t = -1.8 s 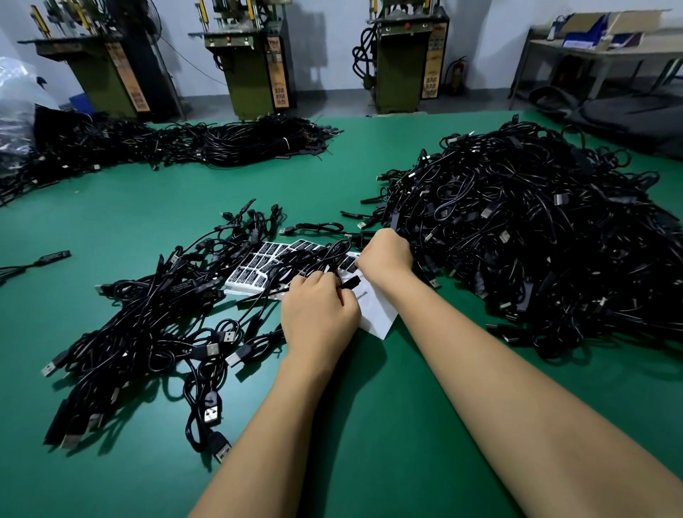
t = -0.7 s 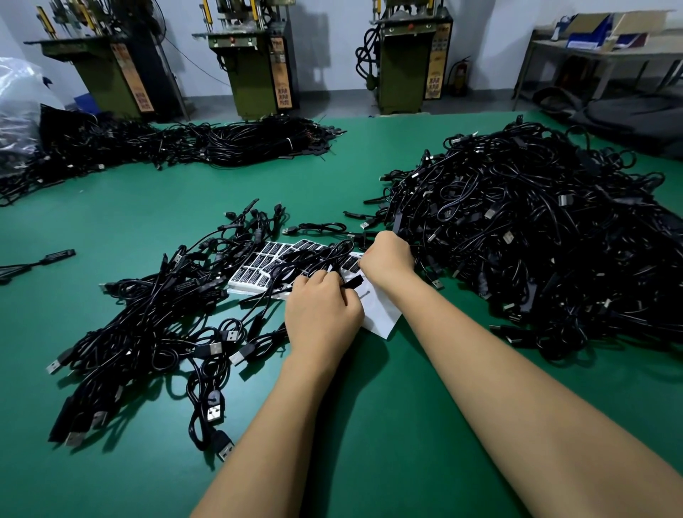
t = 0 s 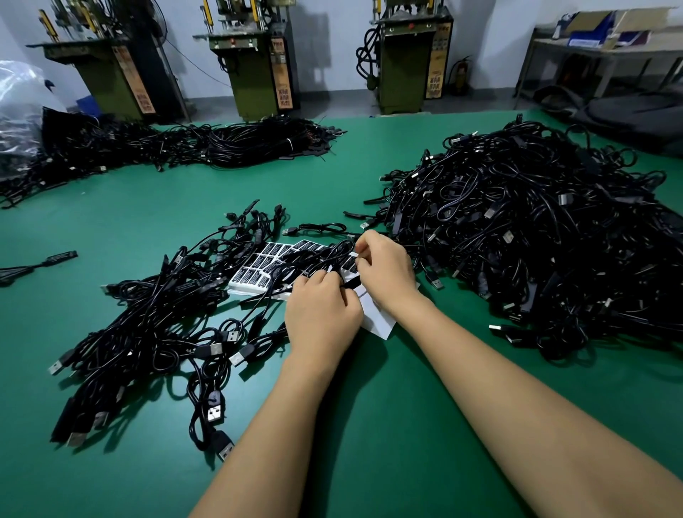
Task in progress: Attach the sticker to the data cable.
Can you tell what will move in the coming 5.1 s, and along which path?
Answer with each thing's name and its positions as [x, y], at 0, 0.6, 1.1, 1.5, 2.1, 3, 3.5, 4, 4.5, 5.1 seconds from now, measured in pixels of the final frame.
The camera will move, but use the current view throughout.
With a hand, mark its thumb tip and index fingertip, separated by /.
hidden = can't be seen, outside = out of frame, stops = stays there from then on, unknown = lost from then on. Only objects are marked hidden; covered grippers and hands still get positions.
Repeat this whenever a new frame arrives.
black USB data cable: [270, 342] [300, 335] [379, 283] [376, 287] [374, 287] [294, 333] stops
small black sticker: [355, 256] [400, 266] [391, 269] [381, 280] stops
left hand: [339, 288]/[336, 293] [372, 288]/[380, 298] [369, 293]/[382, 296] [372, 296]/[385, 299] [367, 296]/[382, 302] [373, 288]/[386, 302] [373, 290]/[383, 303] [377, 291]/[384, 304] [376, 290]/[382, 304] [373, 288]/[392, 306]
right hand: [368, 255]/[358, 249] [409, 259]/[416, 251] [399, 260]/[409, 254] [390, 270]/[399, 265] [388, 271]/[395, 267] [387, 274]/[394, 271] [391, 276]/[393, 271] [391, 277]/[390, 272] [388, 277]/[388, 271] [370, 280]/[383, 274]

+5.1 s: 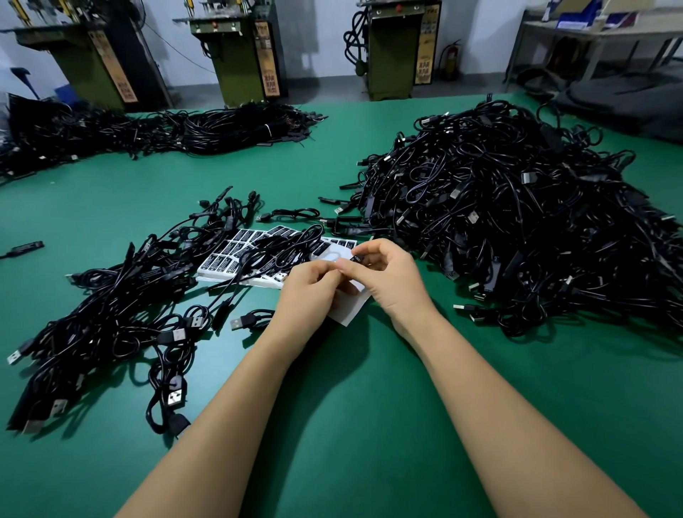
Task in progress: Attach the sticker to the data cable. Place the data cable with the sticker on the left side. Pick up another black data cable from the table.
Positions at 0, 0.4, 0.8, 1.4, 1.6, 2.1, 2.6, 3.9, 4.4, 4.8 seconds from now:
black USB data cable: [261, 318] [260, 318] [260, 318] [213, 278] [83, 241] hidden hidden hidden hidden hidden
left hand: [340, 271]/[357, 288] [351, 267]/[354, 289] [338, 268]/[351, 283] [227, 208]/[236, 205] [85, 177]/[97, 178] [201, 232]/[195, 236] [327, 282]/[322, 286] [322, 269]/[296, 243] stops
right hand: [335, 263]/[349, 257] [347, 258]/[350, 254] [359, 253]/[355, 253] [359, 262]/[348, 256] [355, 267]/[347, 258] [357, 264]/[349, 260] [351, 263]/[340, 253] [335, 240]/[333, 242] stops

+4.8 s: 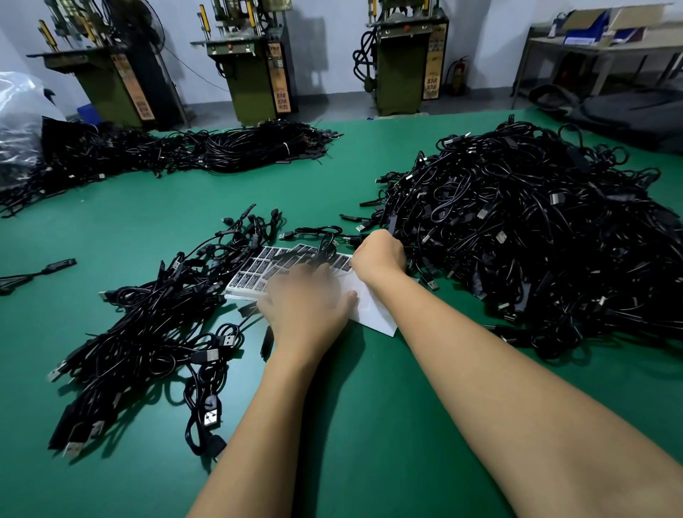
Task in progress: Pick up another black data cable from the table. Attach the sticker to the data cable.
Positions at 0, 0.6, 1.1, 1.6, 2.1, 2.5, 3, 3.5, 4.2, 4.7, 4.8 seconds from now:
black USB data cable: hidden hidden hidden hidden hidden [394, 248] [376, 238] [390, 266] [408, 270] [391, 265] [390, 268]
small black sticker: hidden [350, 258] [350, 252] [393, 281] [404, 280] [405, 284] [410, 290] [412, 296] [423, 298] [415, 289] [413, 287]
left hand: [350, 288]/[326, 264] [350, 286]/[327, 266] [350, 287]/[327, 264] [355, 288]/[339, 261] [365, 231]/[369, 221] [390, 249]/[392, 241] [356, 192]/[361, 197] [331, 267]/[338, 272] [382, 304]/[388, 298] [331, 267]/[337, 267] [303, 259]/[319, 265]
right hand: [363, 258]/[359, 257] [359, 257]/[354, 252] [358, 247]/[350, 236] [404, 275]/[398, 259] [420, 264]/[410, 262] [424, 262]/[414, 266] [422, 268]/[419, 279] [408, 251]/[407, 280] [413, 232]/[393, 276] [410, 240]/[396, 279] [423, 232]/[400, 273]

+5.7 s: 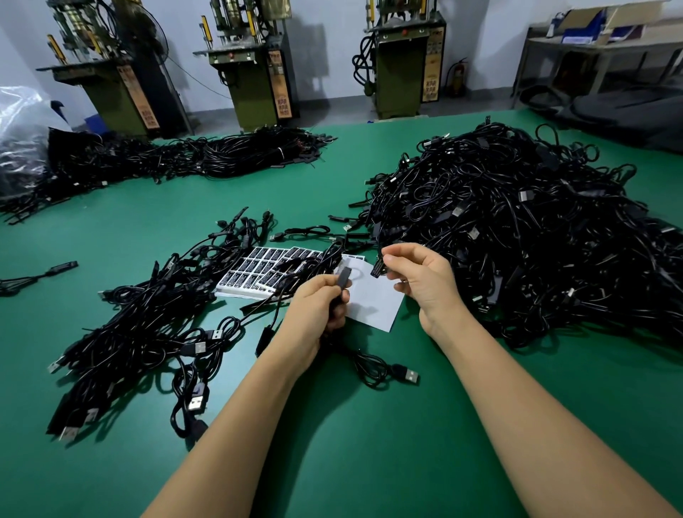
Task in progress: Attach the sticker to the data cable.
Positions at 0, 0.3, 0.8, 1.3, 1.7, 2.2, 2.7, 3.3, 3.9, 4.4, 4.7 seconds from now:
small black sticker: [378, 268] [370, 270] [355, 279] [354, 284] [354, 284] [353, 284] [352, 285] [353, 284] [357, 279] [359, 287] [359, 285]
left hand: [339, 291]/[351, 287] [349, 288]/[358, 281] [350, 297]/[363, 291] [350, 299]/[364, 294] [350, 298]/[365, 294] [352, 290]/[363, 295] [350, 287]/[362, 295] [351, 287]/[363, 294] [352, 289]/[363, 293] [357, 286]/[369, 293] [359, 279]/[367, 295]
right hand: [383, 259]/[383, 253] [378, 260]/[379, 252] [360, 268]/[365, 260] [358, 272]/[362, 266] [356, 272]/[362, 266] [355, 274]/[361, 268] [356, 275]/[358, 269] [359, 276]/[356, 268] [375, 266]/[373, 261] [358, 274]/[359, 274] [360, 274]/[358, 272]

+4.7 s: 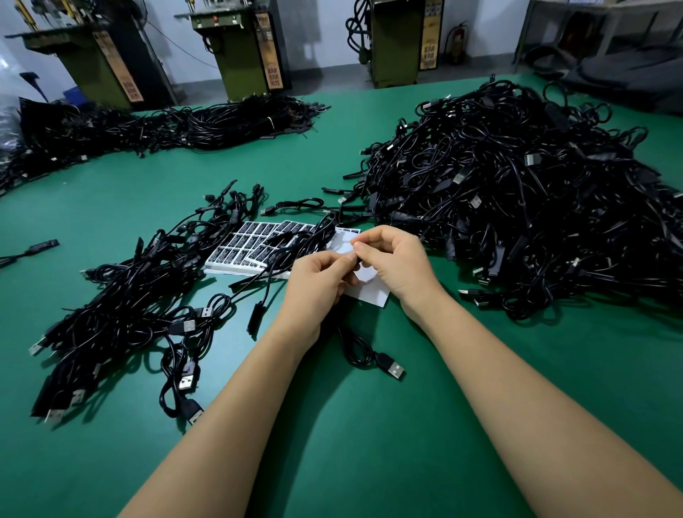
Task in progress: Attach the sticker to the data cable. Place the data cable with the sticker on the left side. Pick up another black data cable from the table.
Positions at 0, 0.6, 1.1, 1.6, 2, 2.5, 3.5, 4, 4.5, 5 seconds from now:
black USB data cable: [354, 347] [354, 349] [304, 307] [140, 289] hidden hidden hidden hidden hidden hidden
small black sticker: [355, 258] [356, 254] [290, 220] hidden hidden hidden hidden hidden hidden hidden
black USB data cable: hidden hidden hidden hidden hidden [387, 231] [383, 221] [337, 270] [354, 251] [351, 233]
left hand: [354, 252]/[363, 268] [345, 261]/[354, 249] [268, 223]/[278, 217] [135, 237]/[134, 247] [259, 224]/[263, 219] [355, 277]/[355, 275] [351, 265]/[355, 260] [333, 233]/[364, 249] [340, 241]/[346, 236] [281, 211]/[323, 228]
right hand: [356, 247]/[353, 245] [384, 230]/[373, 229] [393, 232]/[383, 225] [392, 233]/[381, 226] [395, 232]/[385, 225] [378, 228]/[369, 224] [379, 182]/[382, 168] [353, 306]/[327, 293] [385, 267]/[374, 254] [390, 241]/[381, 237]

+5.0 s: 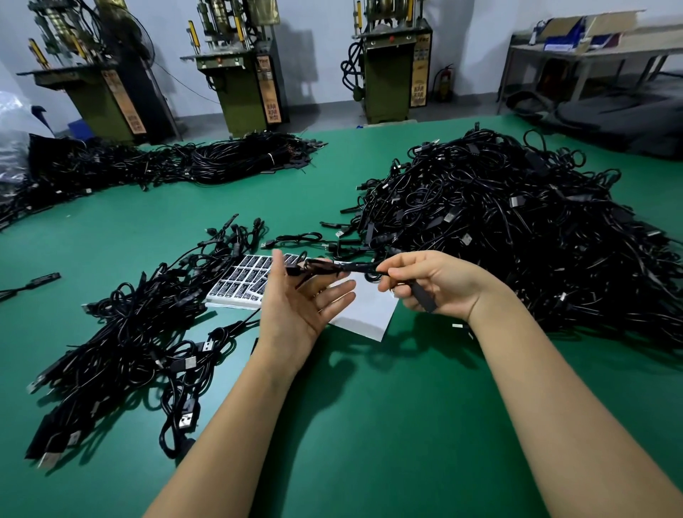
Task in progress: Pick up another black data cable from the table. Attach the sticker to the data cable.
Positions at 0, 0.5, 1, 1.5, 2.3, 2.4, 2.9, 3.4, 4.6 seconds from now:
black USB data cable: [350, 269] [332, 335] [328, 358] [311, 381] [305, 380] [306, 381] [323, 399] [298, 374] [302, 372]
black USB data cable: [303, 280] [303, 280] [303, 280] [303, 280] [312, 277] [324, 278] [367, 279] [352, 301] [352, 301]
left hand: [285, 249]/[323, 264] [337, 276]/[335, 274] [352, 298]/[367, 297] [323, 295]/[323, 297] [295, 281]/[301, 290] [300, 277]/[306, 285] [348, 288]/[348, 296] [276, 285]/[284, 292] [275, 287]/[283, 287]
right hand: [388, 276]/[378, 273] [357, 304]/[357, 298] [376, 295]/[370, 284] [354, 281]/[355, 280] [349, 295]/[345, 289] [350, 295]/[346, 290] [393, 254]/[391, 266] [314, 255]/[302, 251] [325, 288]/[313, 286]

